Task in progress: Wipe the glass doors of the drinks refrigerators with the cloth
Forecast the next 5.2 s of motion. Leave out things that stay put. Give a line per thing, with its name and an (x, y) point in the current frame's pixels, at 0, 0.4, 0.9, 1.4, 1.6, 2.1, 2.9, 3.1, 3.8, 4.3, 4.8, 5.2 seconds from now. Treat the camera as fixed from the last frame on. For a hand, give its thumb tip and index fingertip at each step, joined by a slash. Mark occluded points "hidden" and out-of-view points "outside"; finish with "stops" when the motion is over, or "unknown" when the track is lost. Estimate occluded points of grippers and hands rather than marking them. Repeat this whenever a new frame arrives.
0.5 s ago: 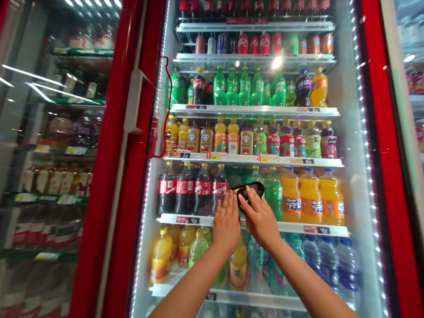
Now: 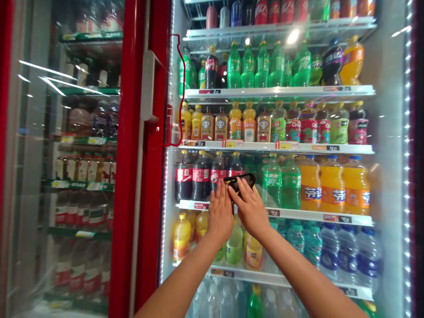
black and yellow cloth: (240, 184) (232, 160) (227, 170) (219, 176) (208, 162) (197, 169) (172, 184) (180, 203) (198, 204) (220, 210) (240, 211) (251, 201)
left hand: (226, 203)/(228, 183) (217, 182)/(218, 163) (216, 195)/(216, 175) (208, 205)/(207, 185) (200, 189)/(197, 169) (187, 196)/(187, 174) (161, 215)/(165, 194) (168, 233)/(174, 211) (184, 236)/(187, 214) (205, 238)/(208, 217) (227, 235)/(230, 216) (239, 229)/(244, 208)
right hand: (241, 198)/(227, 185) (229, 176)/(219, 161) (230, 185)/(216, 172) (214, 192)/(204, 182) (206, 177)/(196, 168) (198, 184)/(186, 174) (170, 202)/(163, 192) (177, 218)/(169, 210) (191, 223)/(183, 212) (216, 228)/(207, 216) (237, 227)/(228, 214) (250, 219)/(241, 206)

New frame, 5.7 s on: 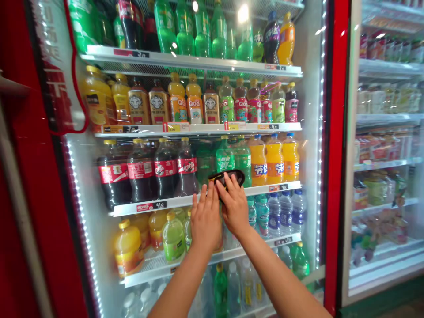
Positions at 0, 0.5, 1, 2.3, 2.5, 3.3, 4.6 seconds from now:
black and yellow cloth: (228, 179) (257, 175) (277, 174) (303, 171) (310, 182) (315, 196) (288, 221)
left hand: (214, 208)/(217, 187) (240, 201)/(246, 180) (261, 200)/(267, 182) (295, 194)/(296, 177) (300, 206)/(302, 189) (304, 221)/(308, 204) (280, 251)/(281, 232)
right hand: (226, 200)/(216, 183) (254, 194)/(246, 175) (276, 192)/(266, 177) (302, 189)/(298, 172) (309, 199)/(305, 183) (314, 215)/(312, 199) (290, 239)/(281, 225)

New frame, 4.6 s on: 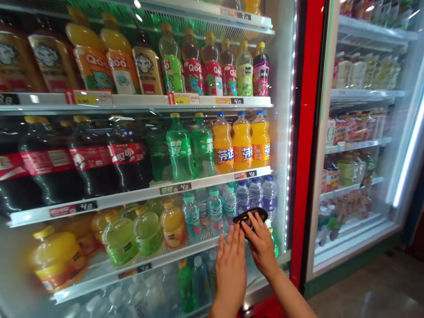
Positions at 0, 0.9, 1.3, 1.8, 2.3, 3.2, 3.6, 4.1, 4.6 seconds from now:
black and yellow cloth: (251, 217) (191, 233) (168, 227) (136, 242) (93, 255) (48, 270) (37, 309) outside outside
left hand: (240, 252)/(243, 230) (177, 271)/(178, 247) (147, 270)/(149, 243) (119, 289)/(116, 260) (76, 308)/(63, 281) outside/(28, 299) outside outside outside
right hand: (252, 237)/(241, 224) (197, 254)/(178, 240) (168, 253)/(149, 236) (130, 270)/(112, 257) (84, 289)/(60, 276) (41, 310)/outside outside outside outside

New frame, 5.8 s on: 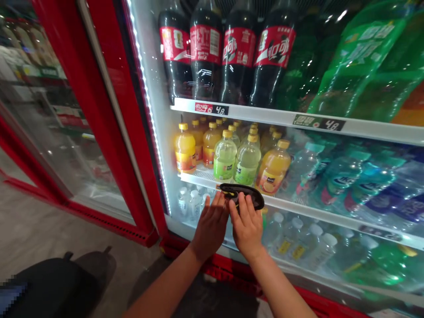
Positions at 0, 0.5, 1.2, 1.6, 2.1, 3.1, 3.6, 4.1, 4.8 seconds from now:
black and yellow cloth: (242, 196) (284, 205) (305, 204) (364, 207) (399, 215) outside outside (419, 263) (381, 257)
left hand: (221, 220)/(231, 202) (258, 227)/(267, 210) (279, 225)/(296, 213) (328, 231)/(348, 214) (359, 243)/(378, 224) (394, 256)/outside (402, 267)/outside (374, 275)/(401, 267) (336, 270)/(354, 258)
right hand: (239, 216)/(228, 203) (273, 225)/(271, 209) (295, 226)/(297, 212) (351, 230)/(353, 210) (381, 240)/(388, 219) outside outside (407, 282)/outside (367, 273)/(371, 257)

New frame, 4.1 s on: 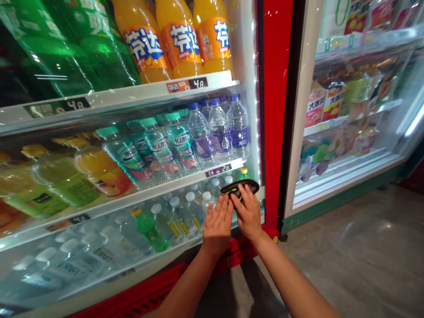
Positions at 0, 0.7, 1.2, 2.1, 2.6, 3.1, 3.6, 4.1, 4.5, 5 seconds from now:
black and yellow cloth: (240, 188) (223, 200) (196, 213) (144, 235) (103, 246) (52, 255) (22, 260) (15, 282) (14, 298) (40, 310)
left hand: (228, 215)/(234, 198) (208, 232)/(213, 213) (179, 244)/(185, 224) (132, 266)/(136, 243) (101, 275)/(90, 255) (54, 290)/(35, 272) (32, 298)/(3, 281) outside outside/(1, 316) outside
right hand: (242, 205)/(233, 193) (222, 218)/(207, 208) (196, 232)/(177, 221) (143, 255)/(115, 251) (99, 268)/(68, 266) (55, 281)/(19, 280) (27, 287)/outside (11, 312)/outside outside outside

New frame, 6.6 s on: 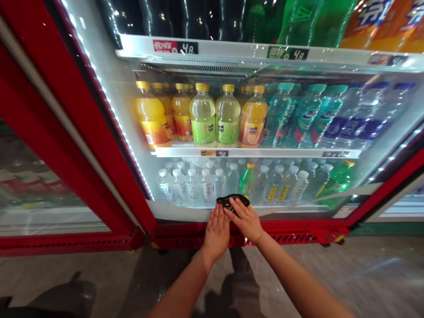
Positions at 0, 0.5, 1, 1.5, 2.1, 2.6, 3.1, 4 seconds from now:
black and yellow cloth: (234, 201) (248, 198) (257, 198) (276, 194) (299, 196) (323, 185) (343, 191) (353, 188)
left hand: (225, 225)/(225, 207) (236, 219)/(240, 205) (244, 217)/(250, 204) (264, 214)/(273, 200) (285, 213)/(294, 198) (306, 202)/(321, 189) (323, 202)/(339, 191) (327, 203)/(343, 192)
right hand: (232, 213)/(222, 208) (248, 210)/(239, 203) (257, 209)/(248, 202) (272, 205)/(265, 196) (294, 209)/(288, 195) (315, 200)/(320, 183) (329, 203)/(341, 186) (336, 202)/(350, 187)

